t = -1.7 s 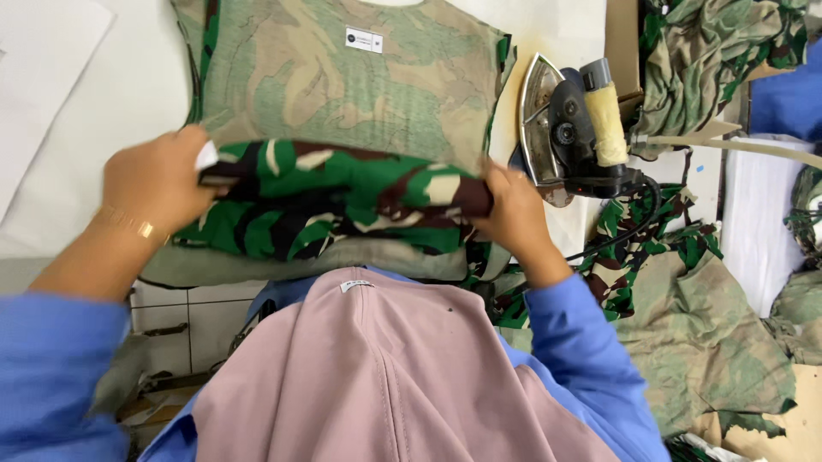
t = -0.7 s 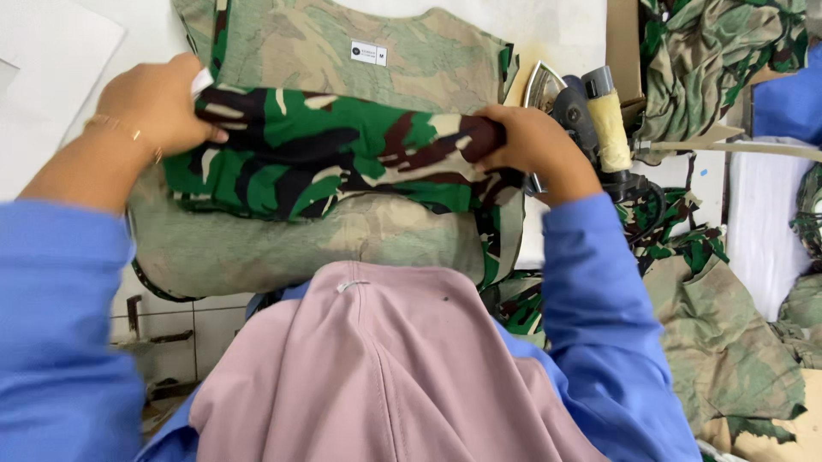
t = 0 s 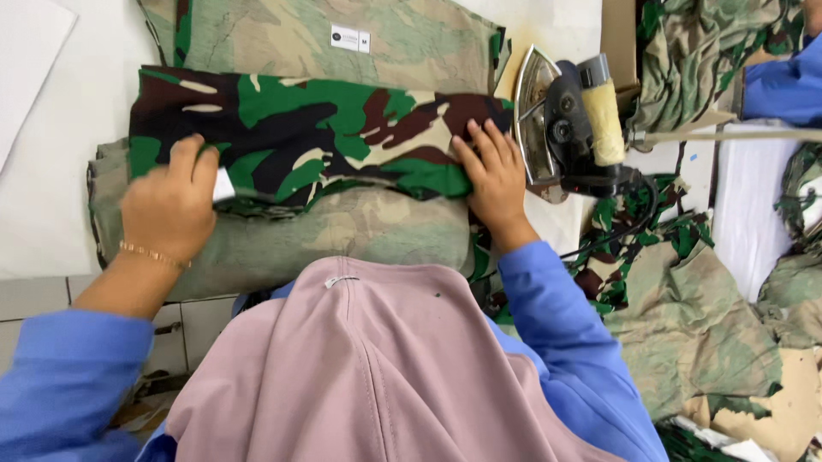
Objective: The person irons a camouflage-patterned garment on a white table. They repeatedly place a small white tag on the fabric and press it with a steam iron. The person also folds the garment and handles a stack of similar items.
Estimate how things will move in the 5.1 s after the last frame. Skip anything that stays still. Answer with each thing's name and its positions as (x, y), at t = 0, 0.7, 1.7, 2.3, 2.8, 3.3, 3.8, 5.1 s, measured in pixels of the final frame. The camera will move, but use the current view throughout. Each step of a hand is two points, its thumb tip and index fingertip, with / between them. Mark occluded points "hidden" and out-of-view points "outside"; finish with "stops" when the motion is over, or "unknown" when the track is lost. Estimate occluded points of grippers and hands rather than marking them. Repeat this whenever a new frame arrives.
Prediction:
bunch of small white tags: (222, 185) (188, 271) (331, 238) (354, 235) (342, 233) (174, 238) (213, 67) (138, 12)
stack of camouflage garment panels: (327, 141) (312, 195) (320, 195) stops
camouflage garment panel: (327, 139) (312, 193) (307, 189) (310, 192) (307, 190) (317, 188) (324, 113) (297, 27)
left hand: (195, 185)/(208, 157) (177, 234)/(196, 227) (321, 236)/(336, 231) (356, 245)/(356, 234) (339, 241)/(342, 232) (188, 252)/(193, 241) (224, 74)/(203, 80) (195, 32)/(147, 16)
right hand: (473, 164)/(456, 139) (470, 228)/(454, 223) (415, 266)/(423, 246) (429, 231)/(437, 230) (438, 231)/(425, 223) (462, 239)/(455, 227) (436, 107)/(445, 108) (454, 75)/(477, 54)

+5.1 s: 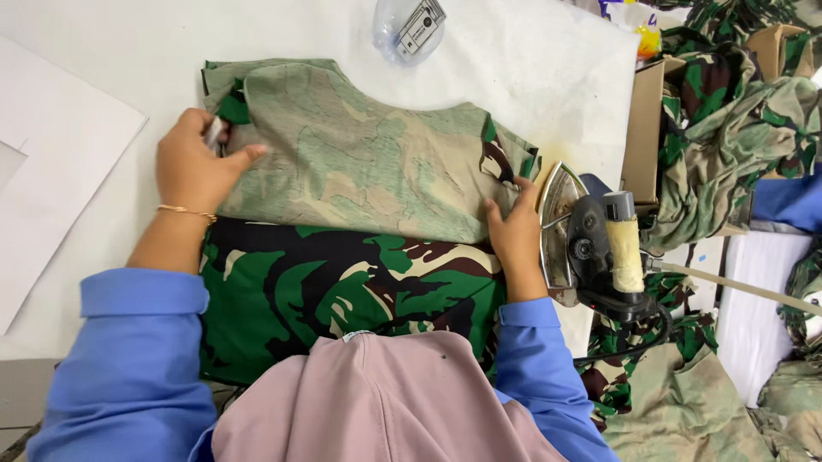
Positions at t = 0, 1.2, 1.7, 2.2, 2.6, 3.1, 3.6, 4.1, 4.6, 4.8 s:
bunch of small white tags: (214, 131) (357, 133) (301, 95) (344, 187) (340, 198) (335, 134) (336, 258) (347, 300) (355, 148) (364, 151)
camouflage garment panel: (360, 167) (381, 174) (367, 169) (376, 175) stops
small white size tag: hidden hidden hidden hidden hidden hidden hidden (361, 335) (402, 163) (396, 155)
left hand: (262, 149)/(221, 133) (351, 141)/(357, 120) (305, 113)/(313, 81) (334, 199)/(342, 173) (330, 209)/(337, 200) (347, 146)/(347, 110) (341, 259)/(365, 209) (349, 288)/(374, 257) (373, 178)/(368, 161) (376, 167)/(372, 136)
right hand: (492, 200)/(515, 182) (424, 147)/(428, 126) (409, 158)/(414, 116) (429, 187)/(425, 170) (419, 217)/(410, 205) (449, 169)/(471, 127) (390, 263)/(388, 244) (376, 329)/(380, 334) (409, 174)/(415, 158) (398, 160)/(406, 137)

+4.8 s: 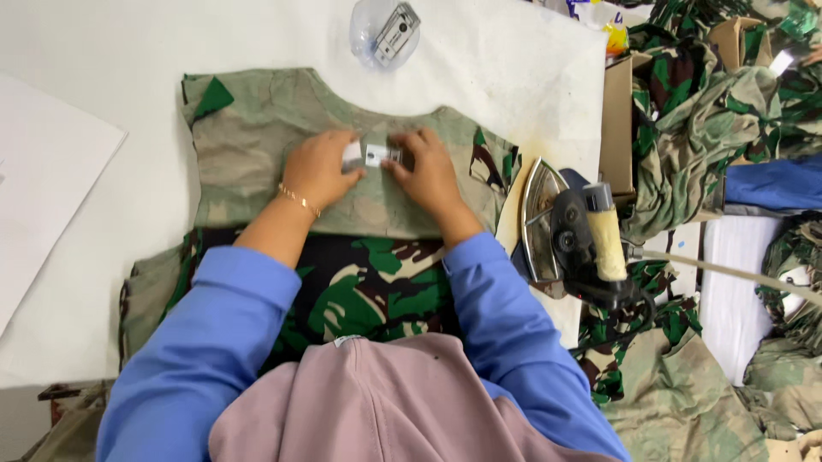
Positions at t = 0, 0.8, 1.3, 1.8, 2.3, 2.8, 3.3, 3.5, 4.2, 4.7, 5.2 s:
steam iron: (578, 236) (578, 236) (578, 236) (578, 236) (571, 236) (393, 153) (512, 186) (581, 229) stops
bunch of small white tags: (351, 154) (356, 151) (355, 151) (323, 139) (157, 310) (181, 312) (169, 329) (155, 336) (333, 345) (244, 328) (266, 148)
camouflage garment panel: (360, 289) (360, 289) (360, 289) (360, 289) (360, 289) (360, 289) (360, 289) (360, 289) (336, 282) (351, 277) (355, 200)
left hand: (363, 169)/(357, 139) (360, 162)/(362, 137) (359, 162)/(361, 137) (339, 153)/(332, 116) (167, 299)/(171, 255) (193, 301)/(180, 262) (178, 318)/(191, 275) (171, 321)/(175, 283) (354, 358)/(348, 333) (242, 338)/(238, 336) (277, 161)/(266, 160)
right hand: (385, 162)/(391, 139) (385, 163)/(389, 141) (384, 167)/(390, 141) (438, 164)/(454, 135) (572, 216)/(593, 216) (360, 122)/(393, 121) (500, 153)/(524, 148) (573, 204)/(596, 205) (386, 335)/(394, 330) (476, 327)/(466, 315) (452, 189)/(457, 182)

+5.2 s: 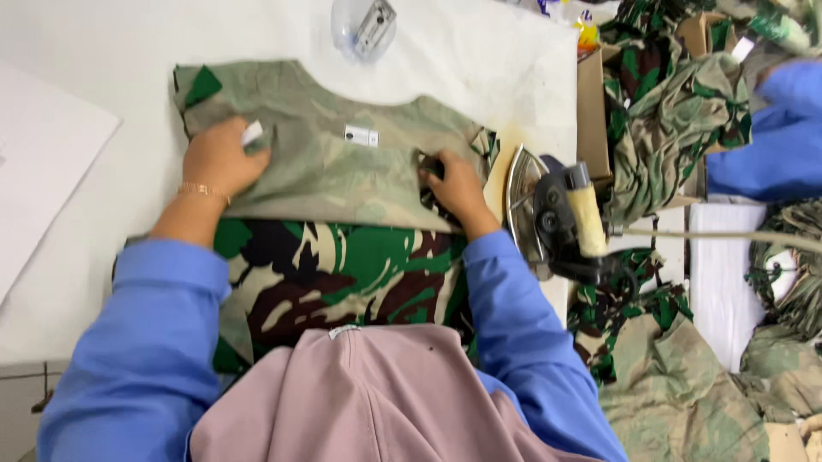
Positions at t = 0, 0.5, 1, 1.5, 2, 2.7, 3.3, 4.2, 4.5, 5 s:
bunch of small white tags: (252, 132) (247, 74) (302, 166) (291, 171) (322, 145) (332, 230) (334, 252) (340, 130) (339, 129) (315, 121)
camouflage garment panel: (340, 186) (340, 159) stops
small white size tag: hidden hidden hidden hidden hidden hidden (347, 273) (361, 131) stops
left hand: (262, 145)/(252, 145) (250, 85)/(236, 81) (285, 163)/(291, 162) (279, 174)/(288, 162) (322, 153)/(324, 125) (330, 201)/(361, 190) (330, 224)/(359, 215) (348, 146)/(344, 118) (346, 144)/(344, 119) (328, 139)/(321, 110)
right hand: (432, 171)/(436, 165) (443, 117)/(440, 108) (371, 190)/(366, 177) (379, 205)/(385, 184) (415, 159)/(421, 125) (345, 242)/(344, 218) (362, 260)/(361, 254) (371, 145)/(377, 122) (373, 147)/(378, 124) (431, 139)/(436, 113)

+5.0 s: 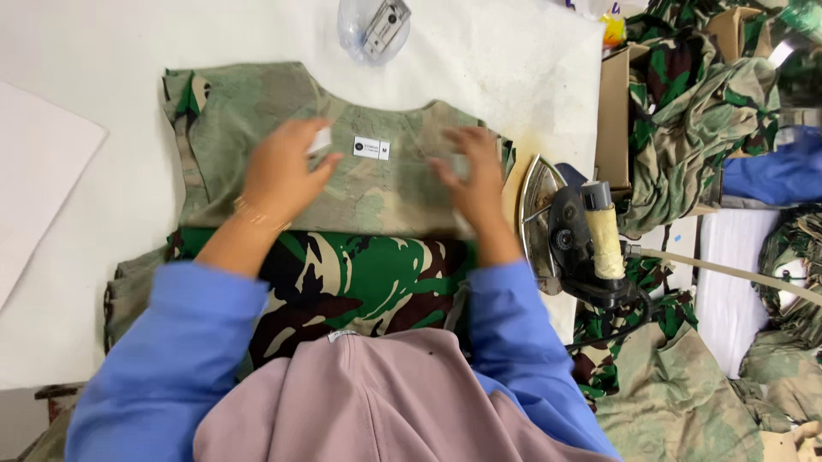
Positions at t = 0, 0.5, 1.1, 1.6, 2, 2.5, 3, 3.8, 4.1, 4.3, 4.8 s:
steam iron: (577, 232) (567, 232) (384, 143) (565, 218) (577, 228) stops
bunch of small white tags: (320, 140) (186, 303) (214, 300) (180, 328) (280, 315) (357, 336) (295, 378) (339, 321) (218, 316) (224, 144) (245, 61)
camouflage garment panel: (353, 282) (353, 282) (353, 282) (353, 282) (353, 282) (325, 265) (331, 288) (334, 269) (340, 265) (352, 194) (350, 161)
left hand: (334, 159)/(327, 128) (221, 295)/(228, 278) (244, 293)/(250, 271) (216, 319)/(219, 297) (308, 315)/(311, 296) (354, 344)/(354, 330) (292, 394)/(288, 383) (334, 338)/(332, 324) (222, 330)/(233, 316) (237, 162)/(235, 154) (261, 77)/(240, 91)
right hand: (446, 158)/(453, 130) (578, 210)/(593, 204) (345, 104)/(388, 105) (550, 170)/(582, 175) (430, 297)/(446, 275) (396, 324)/(403, 315) (477, 348)/(474, 350) (436, 317)/(443, 307) (473, 308)/(461, 283) (491, 190)/(472, 173) (462, 111)/(460, 108)

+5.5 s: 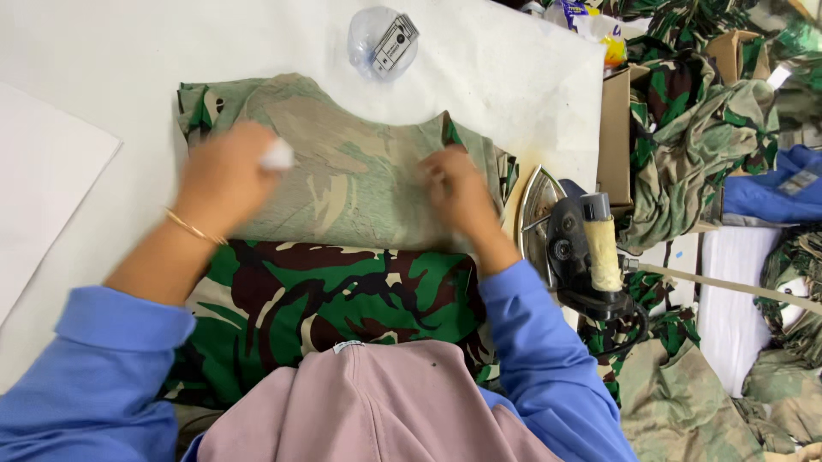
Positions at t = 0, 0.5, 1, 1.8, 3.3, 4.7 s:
bunch of small white tags: (276, 157) (315, 225) (326, 162) (329, 238) (313, 266) (340, 152)
small white size tag: hidden hidden hidden (333, 249) (319, 279) (374, 157)
left hand: (271, 166)/(267, 147) (298, 225)/(301, 226) (304, 163)/(306, 122) (334, 218)/(360, 204) (310, 240)/(336, 226) (346, 166)/(345, 134)
right hand: (436, 170)/(429, 157) (389, 237)/(382, 239) (394, 232)/(385, 221) (365, 238)/(362, 227) (345, 292)/(339, 298) (401, 163)/(411, 145)

